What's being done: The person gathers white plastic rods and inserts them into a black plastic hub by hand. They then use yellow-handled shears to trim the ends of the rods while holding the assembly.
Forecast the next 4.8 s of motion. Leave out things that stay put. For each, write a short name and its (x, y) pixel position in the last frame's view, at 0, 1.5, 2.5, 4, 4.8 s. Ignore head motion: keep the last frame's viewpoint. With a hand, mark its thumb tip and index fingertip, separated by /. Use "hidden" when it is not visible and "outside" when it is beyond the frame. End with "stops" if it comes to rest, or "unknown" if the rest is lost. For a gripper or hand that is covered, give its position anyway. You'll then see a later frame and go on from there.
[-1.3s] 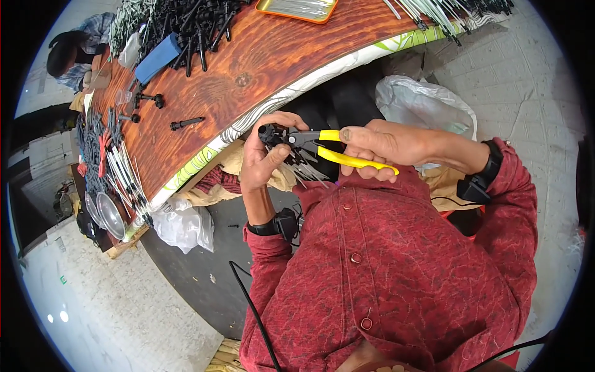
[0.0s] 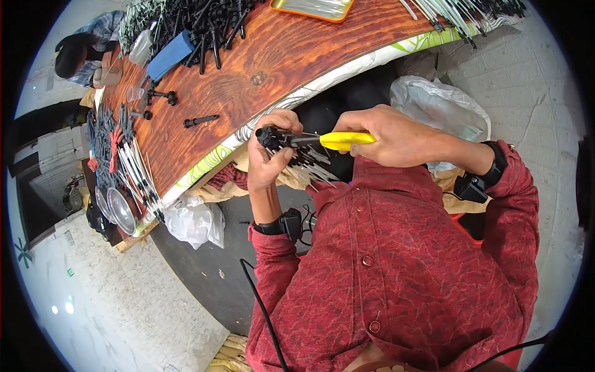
yellow-handled shears: (333, 140) (332, 134) (336, 138) (337, 162) (343, 146)
bundle of white plastic rods: (296, 156) (299, 153) (302, 159) (302, 169) (308, 162)
left hand: (295, 153)/(288, 125) (299, 145)/(283, 122) (303, 159)/(282, 131) (296, 177)/(287, 144) (306, 162)/(301, 127)
right hand: (356, 153)/(346, 142) (347, 149)/(339, 145) (345, 149)/(368, 156) (347, 156)/(366, 182) (352, 157)/(363, 143)

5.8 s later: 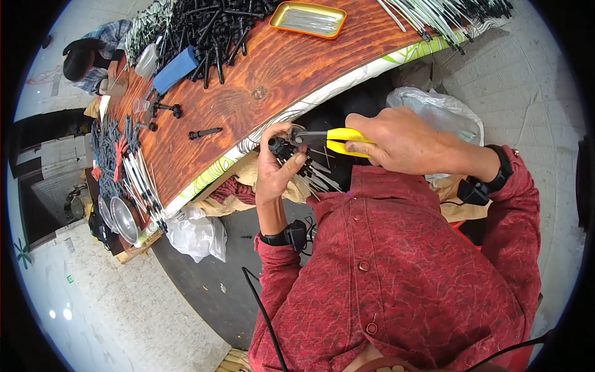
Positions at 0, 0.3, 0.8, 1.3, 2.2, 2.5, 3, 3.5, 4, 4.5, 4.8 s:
yellow-handled shears: (336, 140) (341, 141) (333, 138) (330, 149) (301, 60) stops
bundle of white plastic rods: (303, 166) (306, 168) (304, 161) (302, 165) (259, 176) (276, 160) (325, 175) (336, 175) (324, 172) (319, 177) (317, 177)
left hand: (305, 157)/(289, 125) (309, 162)/(298, 129) (312, 152)/(295, 122) (300, 164)/(287, 121) (210, 176)/(194, 163) (196, 160)/(198, 158) (248, 148)/(254, 146) (304, 153)/(316, 152) (307, 179)/(296, 149) (313, 195)/(296, 170) (309, 194)/(293, 169)
right hand: (351, 148)/(360, 135) (361, 149)/(369, 133) (349, 145)/(355, 130) (349, 156)/(354, 144) (319, 73)/(327, 57) (337, 112)/(330, 85) (346, 103)/(327, 75) (341, 171)/(327, 153) (337, 178)/(329, 161) (337, 186)/(321, 159) (343, 191)/(316, 165)

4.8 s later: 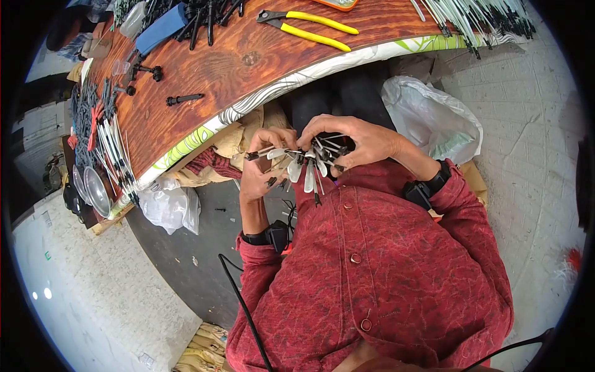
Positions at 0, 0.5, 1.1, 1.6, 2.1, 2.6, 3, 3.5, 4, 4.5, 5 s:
bundle of white plastic rods: (305, 159) (309, 162) (310, 169) (309, 155) (314, 160) (315, 164) stops
left hand: (294, 176)/(278, 146) (297, 178)/(282, 147) (303, 176)/(290, 150) (306, 177)/(301, 153) (302, 167)/(301, 157) (295, 172)/(295, 155) (302, 185)/(305, 164) (304, 174)/(309, 161) (310, 172)/(305, 163) (313, 176)/(307, 163) (310, 175)/(301, 166)
right hand: (332, 177)/(305, 146) (327, 166)/(320, 151) (327, 170)/(317, 163) (322, 158)/(316, 148) (326, 163)/(318, 153) (326, 170)/(319, 158) (323, 170)/(317, 157) (324, 171)/(318, 156) (320, 169)/(319, 156) stops

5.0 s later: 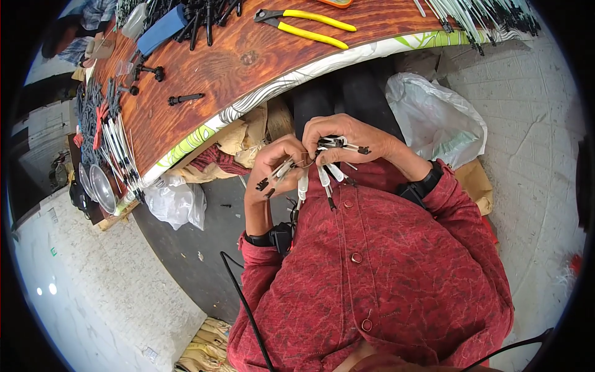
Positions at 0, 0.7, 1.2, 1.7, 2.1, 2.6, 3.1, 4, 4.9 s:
bundle of white plastic rods: (313, 166) (314, 167) (313, 160) (307, 156) (309, 162) (299, 143) (302, 139) (307, 145) (306, 145)
black plastic hub: hidden hidden hidden hidden hidden hidden hidden (213, 21) (283, 130)
left hand: (309, 174)/(300, 165) (314, 177)/(305, 164) (308, 161)/(301, 155) (305, 159)/(298, 149) (307, 162)/(299, 156) (296, 142)/(287, 141) (300, 144)/(291, 140) (210, 20)/(203, 17) (280, 137)/(281, 127)
right hand: (318, 167)/(316, 153) (306, 156)/(311, 148) (320, 158)/(315, 149) (312, 156)/(313, 146) (312, 159)/(314, 148) (303, 143)/(302, 135) (305, 142)/(305, 137) (307, 146)/(306, 142) (309, 148)/(307, 142)

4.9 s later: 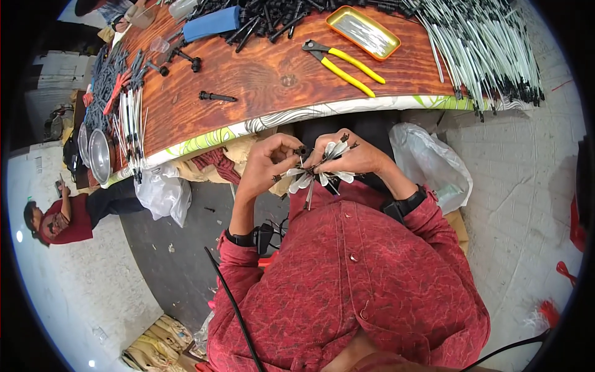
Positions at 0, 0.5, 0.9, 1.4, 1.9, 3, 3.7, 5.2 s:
bundle of white plastic rods: (317, 170) (319, 175) (317, 175) (316, 178) (315, 182) (311, 179) stops
black plastic hub: (300, 152) (309, 163) (308, 161) (309, 167) (310, 170) (304, 172) (304, 166) (310, 169)
left hand: (296, 157)/(299, 149) (304, 169)/(308, 160) (304, 168)/(309, 156) (303, 172)/(311, 160) (305, 175)/(310, 162) (289, 184)/(306, 168) (307, 184)/(311, 160) (309, 179)/(305, 157)

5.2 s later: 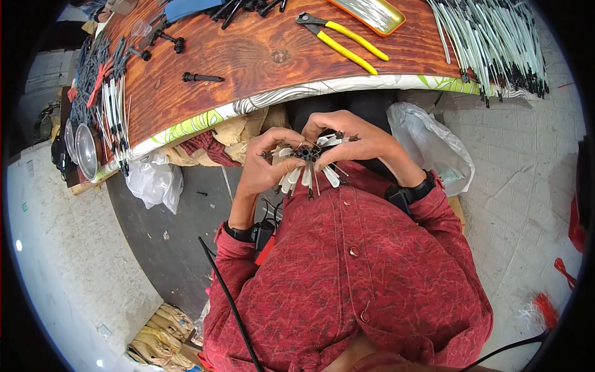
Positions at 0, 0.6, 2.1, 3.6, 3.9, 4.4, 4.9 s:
bundle of white plastic rods: (307, 162) (306, 158) (303, 148) (310, 159) (313, 166) stops
black plastic hub: (305, 153) (303, 150) (303, 138) (310, 151) (315, 158) (314, 164) (312, 162)
left hand: (304, 163)/(299, 139) (300, 165)/(291, 143) (299, 152)/(291, 128) (310, 159)/(302, 129) (309, 169)/(305, 139) (310, 175)/(313, 137) (308, 170)/(312, 135)
right hand: (319, 168)/(319, 144) (317, 155)/(326, 142) (317, 139)/(317, 134) (319, 158)/(314, 141) (321, 169)/(315, 152) (323, 173)/(311, 157) (322, 171)/(309, 153)

